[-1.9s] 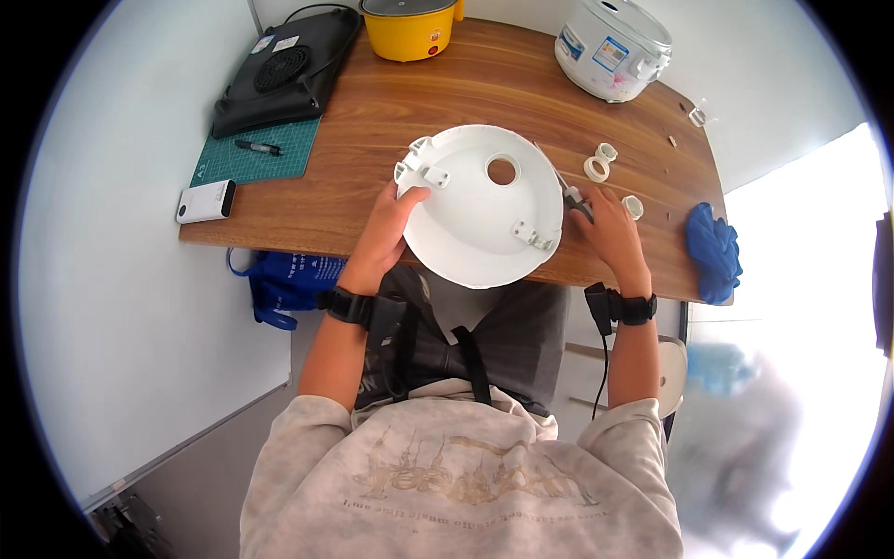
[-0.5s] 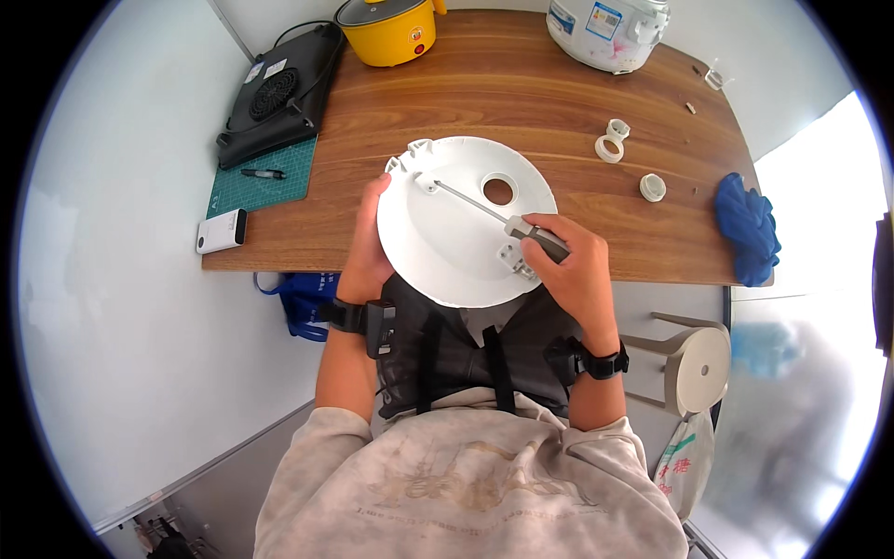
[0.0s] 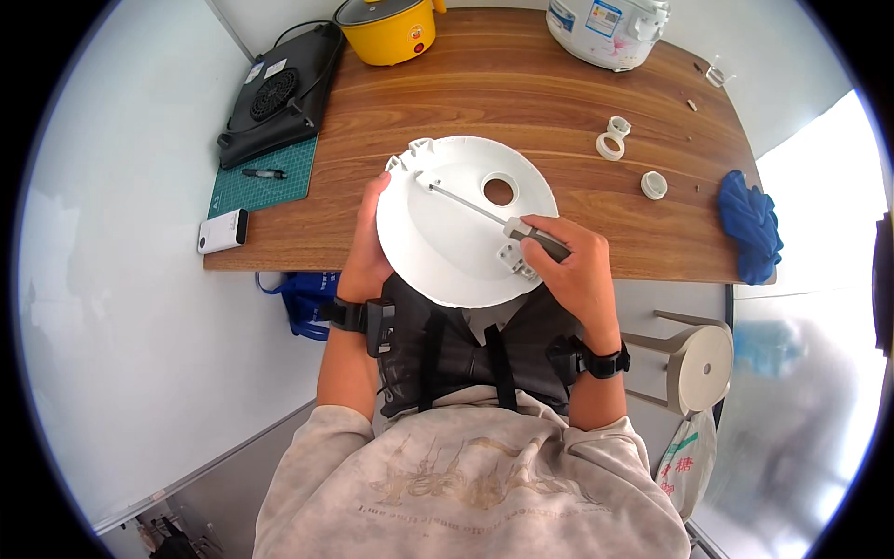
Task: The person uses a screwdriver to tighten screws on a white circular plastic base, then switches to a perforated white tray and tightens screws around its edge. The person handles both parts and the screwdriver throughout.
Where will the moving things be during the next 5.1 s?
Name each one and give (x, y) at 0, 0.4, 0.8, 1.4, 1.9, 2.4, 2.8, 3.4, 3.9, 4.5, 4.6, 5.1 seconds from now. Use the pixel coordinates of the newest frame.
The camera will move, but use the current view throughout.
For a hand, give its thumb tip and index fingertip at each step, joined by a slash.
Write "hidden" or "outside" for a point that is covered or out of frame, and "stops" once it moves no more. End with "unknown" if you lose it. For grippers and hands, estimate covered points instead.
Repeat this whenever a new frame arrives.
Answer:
gray-handled screwdriver: (504, 224) (500, 217) (514, 204) (501, 205) (467, 159) (414, 184) (443, 164) (445, 149) (472, 129) (443, 163) (451, 162) (478, 145)
left hand: (385, 171)/(424, 169) (390, 175)/(426, 175) (391, 176)/(426, 173) (391, 176)/(427, 174) (392, 175)/(430, 172) (398, 187)/(430, 176) (400, 183)/(433, 173) (403, 180)/(440, 173) stops
right hand: (529, 245)/(529, 224) (529, 238)/(525, 215) (550, 222)/(544, 199) (534, 217)/(527, 199) (502, 159)/(496, 139) (432, 161)/(424, 139) (458, 136)/(481, 131) (471, 135)/(448, 120) (508, 108)/(485, 105) (448, 139)/(460, 143) (451, 140)/(472, 145) (509, 137)/(502, 123)

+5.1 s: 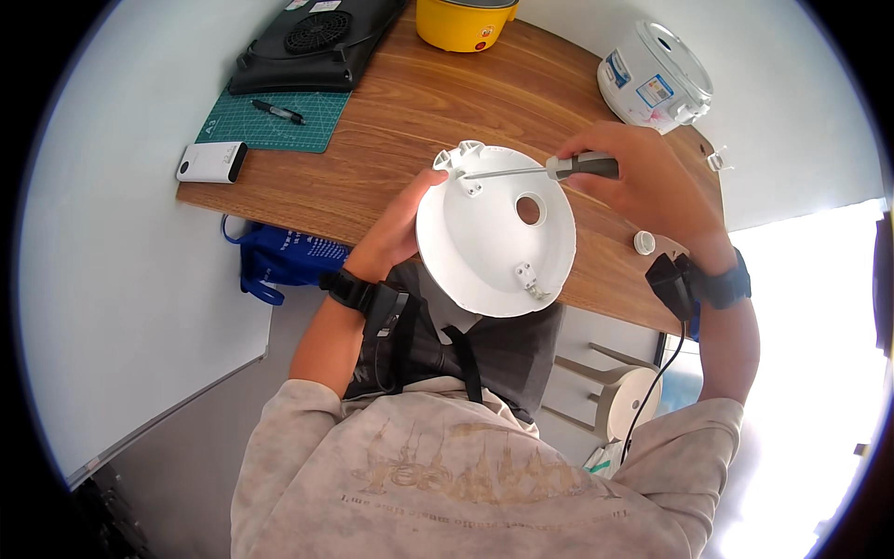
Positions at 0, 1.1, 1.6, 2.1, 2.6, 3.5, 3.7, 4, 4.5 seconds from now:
gray-handled screwdriver: (543, 170) (539, 164) (519, 154) (499, 173) (518, 171) (530, 155) (523, 156) (519, 162) (515, 167)
right hand: (575, 175)/(570, 160) (580, 167)/(556, 154) (553, 146)/(528, 138) (530, 165)/(526, 153) (538, 158)/(548, 156) (565, 149)/(541, 145) (557, 149)/(530, 147) (551, 158)/(526, 152) (529, 158)/(529, 150)

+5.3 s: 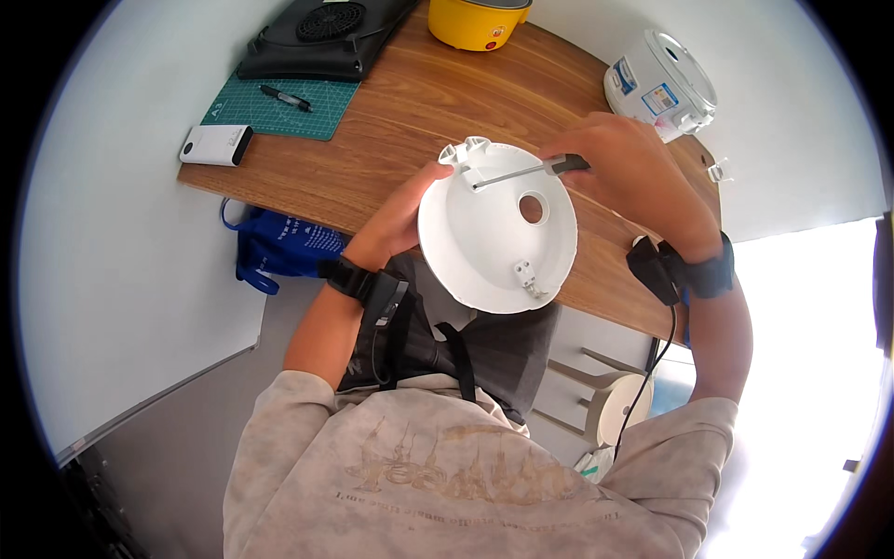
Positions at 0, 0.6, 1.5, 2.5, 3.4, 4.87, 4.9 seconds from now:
gray-handled screwdriver: (538, 168) (524, 180) (535, 166) (520, 182) (542, 174) stops
right hand: (571, 174)/(553, 156) (553, 187)/(552, 189) (566, 169)/(552, 152) (544, 188)/(557, 188) (577, 193)/(561, 169) (569, 184)/(564, 167) (569, 184)/(564, 167)

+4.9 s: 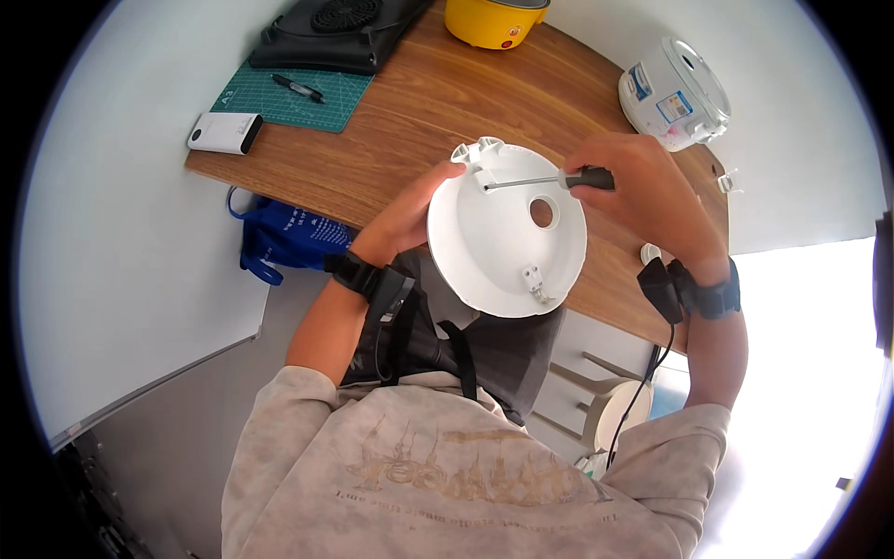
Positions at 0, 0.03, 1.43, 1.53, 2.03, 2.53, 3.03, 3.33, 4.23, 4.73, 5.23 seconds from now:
gray-handled screwdriver: (553, 179) (554, 180) (539, 191) (543, 189) (551, 181) (541, 171) (544, 173) (534, 175) (551, 197) (558, 187) (554, 189)
left hand: (463, 166)/(486, 172) (463, 166)/(486, 171) (466, 165)/(488, 166) (466, 165)/(489, 166) (468, 167)/(488, 167) (470, 167)/(491, 169) (467, 168)/(489, 172) (467, 170)/(488, 166) (474, 181)/(486, 157) stops
right hand: (582, 189)/(577, 171) (582, 189)/(577, 172) (558, 193)/(561, 185) (563, 198)/(568, 192) (572, 195)/(574, 178) (570, 180)/(559, 159) (573, 184)/(562, 160) (561, 186)/(552, 170) (574, 205)/(571, 205) (584, 205)/(570, 179) (580, 203)/(567, 181)

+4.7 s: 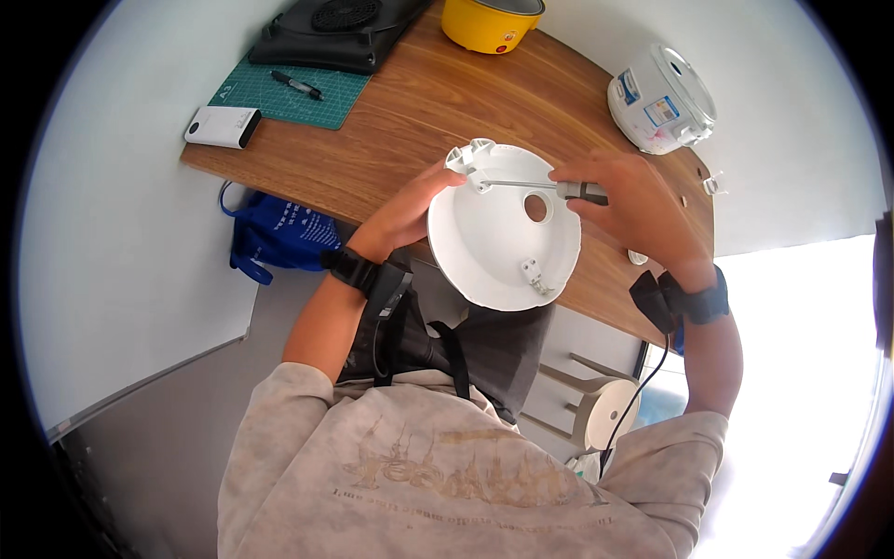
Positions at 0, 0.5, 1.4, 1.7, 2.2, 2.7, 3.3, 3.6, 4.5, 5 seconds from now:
white round plastic base: (504, 228) (504, 228) (502, 228) (503, 228) (501, 227) (504, 223) (509, 224) (510, 227) (505, 229) (468, 194)
gray-handled screwdriver: (550, 186) (546, 187) (547, 186) (536, 173) (527, 181) (532, 195) (622, 209) (595, 214) (598, 241) (588, 236)
left hand: (467, 176)/(481, 157) (467, 175)/(479, 158) (465, 177)/(477, 159) (465, 185)/(477, 159) (457, 203)/(473, 160) (462, 201)/(470, 158) (472, 192)/(471, 162) (485, 192)/(478, 162) (483, 192)/(476, 164) (419, 154)/(425, 145)
right hand: (576, 203)/(562, 178) (571, 200)/(559, 180) (568, 201)/(557, 179) (565, 179)/(555, 160) (544, 187)/(548, 186) (555, 197)/(549, 208) (610, 220)/(609, 214) (575, 234)/(584, 225) (587, 246)/(581, 237) (575, 253)/(584, 240)

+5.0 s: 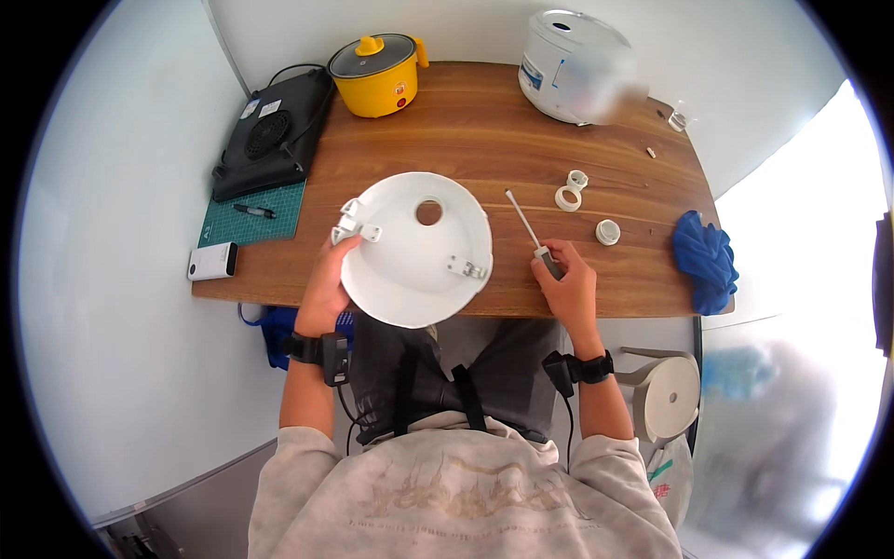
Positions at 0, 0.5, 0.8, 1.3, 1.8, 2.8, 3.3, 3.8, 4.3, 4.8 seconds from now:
white round plastic base: (415, 249) (359, 215) (355, 203) (354, 187) (357, 191) (360, 194) (361, 196) (361, 197) (359, 192) (347, 184)
gray-handled screwdriver: (536, 240) (520, 225) (521, 221) (521, 239) stops
perforated white round tray: (580, 32) (580, 32) (580, 32) (580, 32) (580, 32) (581, 31) (578, 30) (571, 25) (562, 14) (468, 174)
left hand: (355, 234)/(365, 221) (307, 223)/(316, 213) (305, 212)/(314, 203) (297, 200)/(313, 186) (294, 207)/(312, 192) unknown
right hand: (535, 261)/(542, 244) (530, 248)/(534, 228) (529, 246)/(534, 223) (565, 176)/(568, 158) (587, 42)/(584, 36) (593, 46)/(586, 35) (580, 54)/(583, 45) (580, 47)/(586, 38) (572, 67)/(579, 45) (497, 282)/(495, 257)

